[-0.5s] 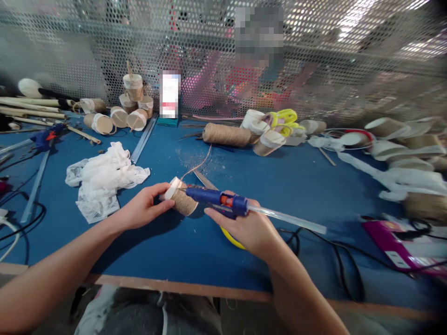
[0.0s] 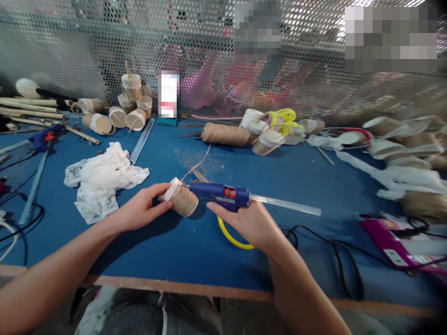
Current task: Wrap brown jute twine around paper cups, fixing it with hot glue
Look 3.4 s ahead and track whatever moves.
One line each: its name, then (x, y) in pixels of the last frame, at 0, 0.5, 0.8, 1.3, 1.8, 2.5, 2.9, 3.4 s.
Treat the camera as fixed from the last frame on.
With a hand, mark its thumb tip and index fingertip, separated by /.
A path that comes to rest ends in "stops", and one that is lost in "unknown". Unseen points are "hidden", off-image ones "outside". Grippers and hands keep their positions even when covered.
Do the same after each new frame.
blue hot glue gun: (221, 195) (221, 195) (221, 195) (220, 195) (220, 197) (220, 197) (220, 197) (211, 208)
right hand: (209, 202)/(212, 205) (208, 204)/(207, 203) (208, 203)/(206, 202) (209, 204)/(208, 205) (208, 205)/(206, 203) (209, 205)/(205, 202) (207, 206)/(206, 205) (202, 213)/(212, 217)

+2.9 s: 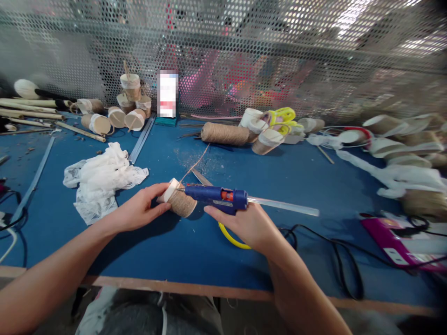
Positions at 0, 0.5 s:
blue hot glue gun: (219, 197) (210, 208)
right hand: (206, 206)/(205, 205) (201, 213)/(211, 217)

